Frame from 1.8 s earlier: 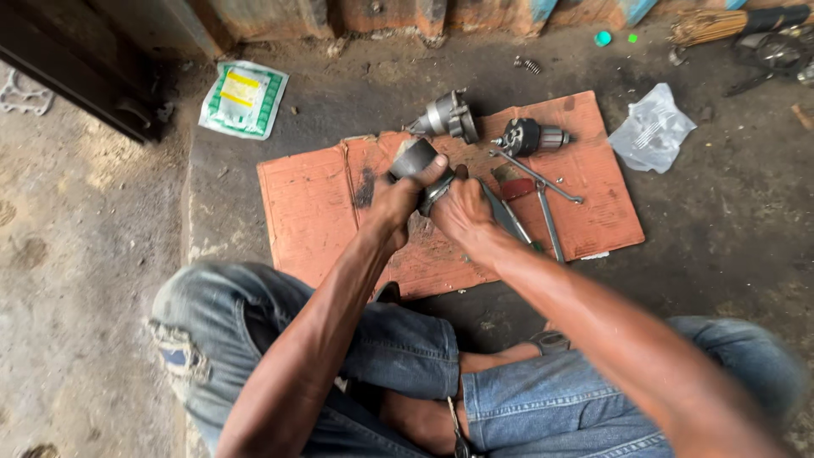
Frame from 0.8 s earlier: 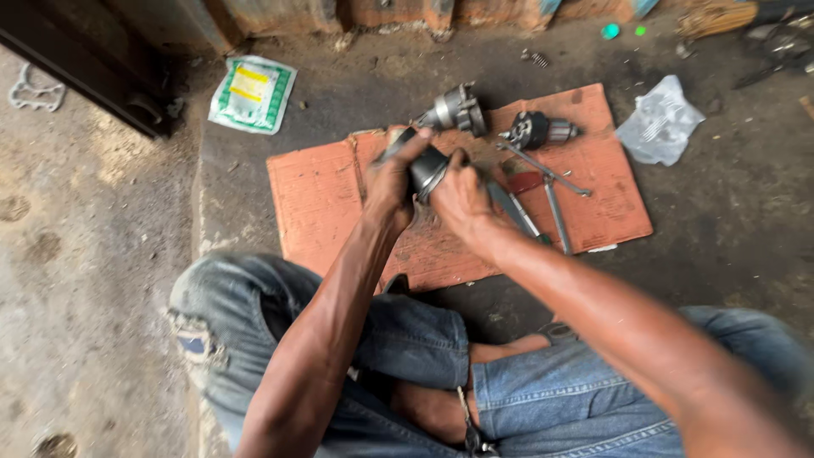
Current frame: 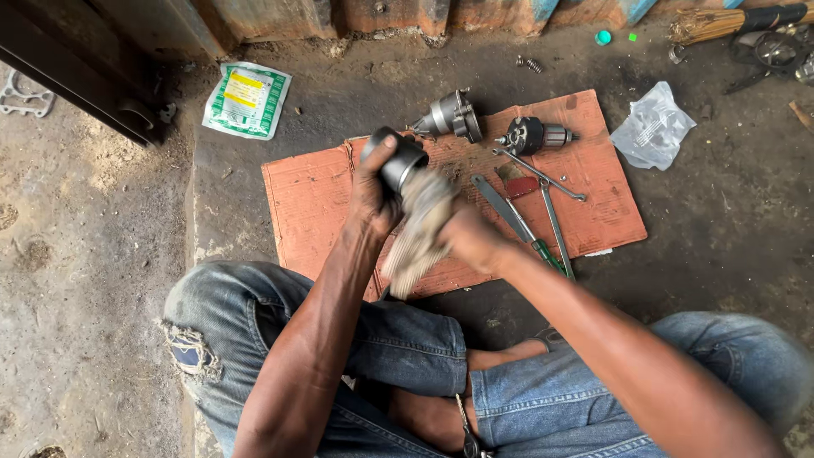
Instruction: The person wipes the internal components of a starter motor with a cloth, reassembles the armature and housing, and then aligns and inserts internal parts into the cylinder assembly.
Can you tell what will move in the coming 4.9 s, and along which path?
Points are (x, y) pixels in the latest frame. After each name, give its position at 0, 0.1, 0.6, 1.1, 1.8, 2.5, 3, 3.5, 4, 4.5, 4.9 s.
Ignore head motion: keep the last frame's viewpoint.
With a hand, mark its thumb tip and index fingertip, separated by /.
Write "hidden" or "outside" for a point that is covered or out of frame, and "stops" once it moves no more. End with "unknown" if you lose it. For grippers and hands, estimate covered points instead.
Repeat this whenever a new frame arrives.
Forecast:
dark cylindrical motor housing: (397, 160) (404, 151) (407, 157) (429, 159) (439, 174) (446, 183) (456, 174) (452, 172) (441, 153) (383, 162) (415, 178)
dirty beige cloth: (421, 229) (434, 206) (507, 178) (432, 207) (443, 206) (483, 172) (430, 151) (434, 237) (445, 201) (489, 171) (432, 199)
left hand: (397, 137)/(403, 131) (397, 138)/(406, 132) (385, 154)/(405, 135) (422, 161)/(432, 159) (438, 167)/(450, 153) (456, 159)/(450, 173) (474, 149)/(458, 164) (455, 142)/(429, 161) (422, 138)/(435, 129) (349, 136)/(383, 138) (400, 147)/(416, 150)
right hand: (446, 242)/(419, 205) (461, 224)/(429, 194) (521, 184)/(510, 141) (430, 239)/(433, 196) (435, 232)/(434, 222) (452, 209)/(445, 206) (460, 199)/(459, 199) (454, 207)/(450, 200) (452, 189)/(439, 174) (516, 176)/(501, 151) (447, 248)/(433, 213)

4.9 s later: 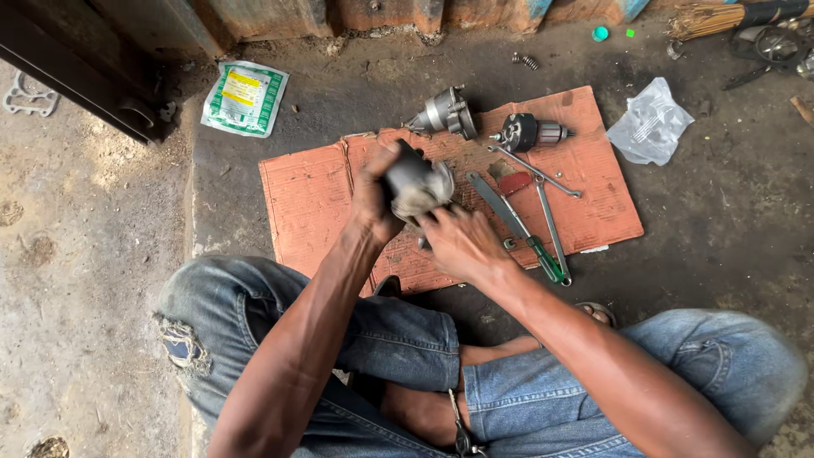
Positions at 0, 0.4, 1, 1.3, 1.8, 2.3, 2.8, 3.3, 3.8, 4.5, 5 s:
dark cylindrical motor housing: (407, 173) (442, 180) (436, 171) (441, 160) (445, 165) (442, 170) (445, 171) (434, 165) (369, 139) (434, 202) (421, 201)
dirty beige cloth: (425, 195) (421, 155) (442, 183) (452, 196) (427, 142) (424, 153) (426, 153) (425, 150) (510, 139) (444, 233) (449, 216)
left hand: (391, 142)/(409, 145) (442, 170)/(455, 161) (435, 135)/(430, 141) (422, 155)/(457, 147) (460, 152)/(451, 155) (456, 155)/(432, 154) (460, 153)/(437, 157) (457, 159)/(407, 135) (386, 140)/(345, 101) (443, 221)/(474, 170) (408, 242)/(445, 208)
right hand: (438, 244)/(425, 209) (429, 243)/(427, 204) (443, 206)/(438, 194) (434, 206)/(426, 183) (453, 199)/(447, 193) (454, 207)/(452, 199) (448, 207)/(451, 204) (453, 211)/(456, 213) (519, 155)/(508, 151) (441, 257)/(436, 245) (474, 218)/(476, 223)

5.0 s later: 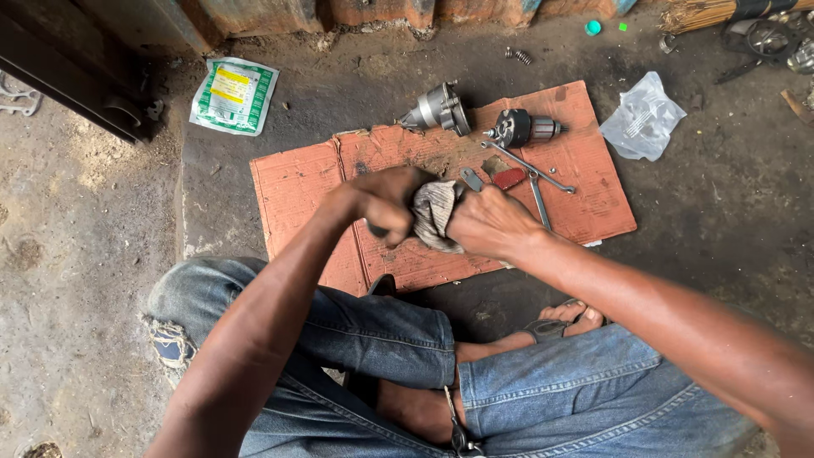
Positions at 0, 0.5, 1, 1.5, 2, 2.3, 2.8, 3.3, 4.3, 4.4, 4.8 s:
dark cylindrical motor housing: (410, 198) (433, 186) (406, 178) (421, 170) (506, 137) (525, 120) (532, 95) (496, 136) (475, 174) (471, 171) (466, 169)
dirty beige cloth: (436, 212) (433, 221) (529, 135) (613, 224) stops
armature with black end cap: (524, 127) (524, 127) (524, 127) (524, 127) (481, 133) (462, 135) (449, 129) (430, 212) (455, 228) (451, 230) (450, 223)
left hand: (397, 241)/(434, 205) (437, 207)/(457, 162) (398, 210)/(423, 156) (427, 196)/(421, 123) (492, 158)/(479, 80) (464, 145)/(456, 109) (457, 145)/(451, 134) (437, 184)/(441, 195) (463, 196)/(446, 186) (462, 196)/(444, 179) (462, 190)/(436, 161)
right hand: (464, 215)/(466, 219) (431, 188)/(426, 213) (529, 186)/(545, 184) (526, 147)/(525, 141) (537, 89)/(497, 115) (558, 73)/(519, 97) (544, 90)/(531, 99) (514, 104)/(481, 128) (490, 169)/(453, 172) (487, 168)/(450, 170) (475, 151)/(458, 151)

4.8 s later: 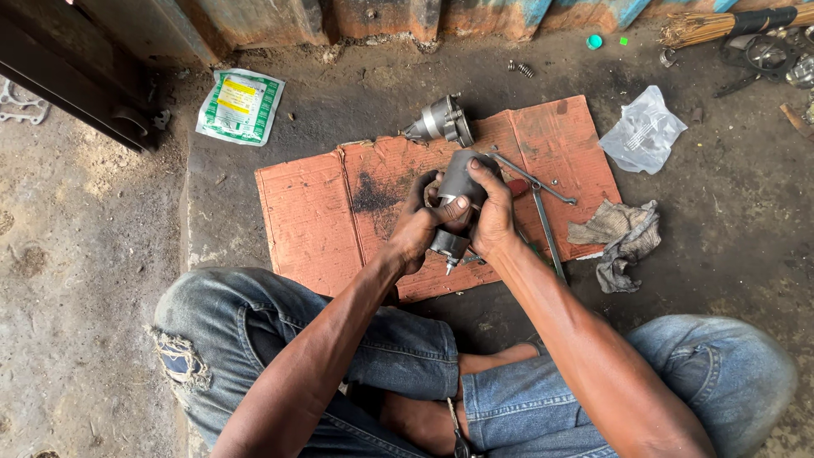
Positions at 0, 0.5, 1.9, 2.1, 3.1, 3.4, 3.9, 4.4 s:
dark cylindrical motor housing: (467, 179) (463, 177) (461, 198) stops
armature with black end cap: (452, 234) (447, 224) (480, 168) (481, 167) (453, 245) (456, 246) (448, 241) (480, 162)
left hand: (464, 201)/(437, 172) (446, 184)/(456, 188) (470, 243)/(445, 180) (467, 243)/(442, 177) (457, 201)/(478, 215) (464, 207)/(454, 193) (468, 235)/(448, 188) (473, 249)/(434, 180)
right hand: (476, 161)/(459, 161) (484, 153)/(453, 165) (449, 175)/(478, 134) (448, 176)/(471, 139) (457, 179)/(455, 143) (454, 175)/(455, 146) (467, 171)/(467, 145) (455, 177)/(469, 146)

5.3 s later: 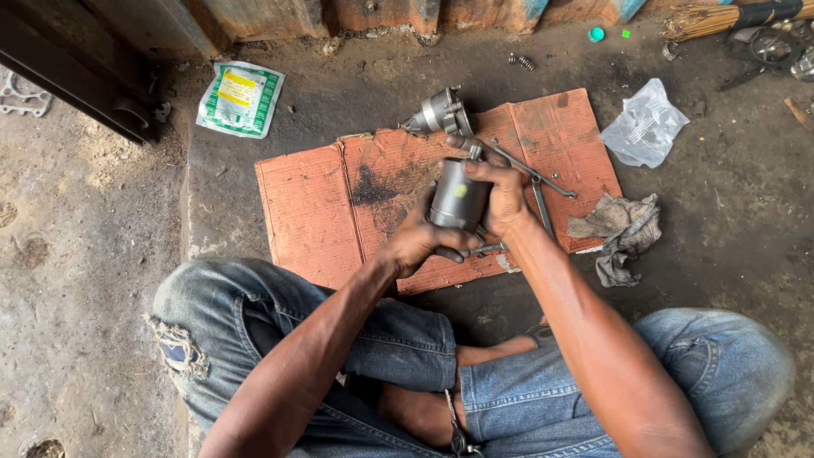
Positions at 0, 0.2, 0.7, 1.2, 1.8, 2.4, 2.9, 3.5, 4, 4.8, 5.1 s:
dark cylindrical motor housing: (459, 196) (455, 196) (456, 201) (468, 195) (459, 197) (455, 207) (383, 168) (422, 179) (421, 181) (438, 188) (440, 191)
armature with black end cap: (453, 233) (451, 237) (465, 163) (458, 248) (450, 243) (452, 241) (391, 188) (425, 202) (425, 201) (443, 209) (446, 212)
left hand: (464, 243)/(439, 189) (463, 240)/(447, 191) (472, 247)/(438, 186) (482, 242)/(471, 224) (466, 247)/(472, 221) (472, 230)/(457, 207) (344, 158)/(407, 162) (396, 161)/(447, 182) (392, 169)/(446, 179) (411, 164)/(465, 192) (403, 167)/(460, 190)
right hand: (464, 169)/(451, 139) (446, 179)/(455, 137) (445, 182)/(458, 140) (477, 171)/(465, 140) (455, 179)/(446, 141) (431, 185)/(447, 144) (440, 176)/(439, 163) (439, 161)/(431, 180) (435, 161)/(425, 181) (439, 163)/(432, 183) (437, 166)/(430, 188)

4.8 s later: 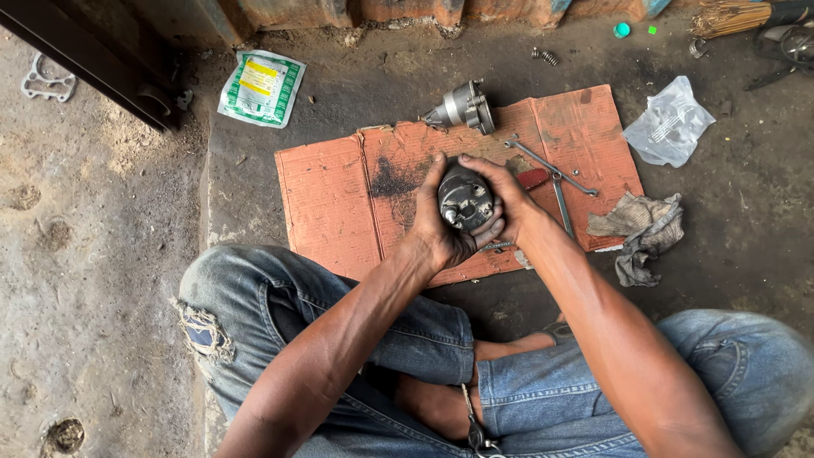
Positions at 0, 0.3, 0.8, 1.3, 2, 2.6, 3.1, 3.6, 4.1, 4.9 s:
dark cylindrical motor housing: (462, 182) (463, 185) (461, 189) (466, 177) (475, 176) (474, 180) (468, 197) (470, 199) (471, 207) (471, 214)
armature with black end cap: (466, 204) (469, 207) (469, 207) (470, 213) (466, 220) (487, 153) (472, 196) (472, 200) (475, 211) (476, 218)
left hand: (435, 157)/(489, 187) (427, 160)/(483, 185) (421, 168)/(483, 189) (424, 144)/(491, 180) (482, 226)/(489, 188) (484, 221)/(452, 152) (486, 222)/(449, 140) (474, 208)/(460, 154) (470, 218)/(458, 174) (457, 233)/(467, 185)
right hand: (463, 156)/(455, 177) (461, 160)/(452, 181) (460, 166)/(453, 183) (473, 156)/(456, 131) (476, 169)/(481, 111) (467, 196)/(501, 101) (445, 222)/(478, 135) (439, 221)/(481, 151) (447, 228)/(476, 153) (464, 238)/(468, 141)

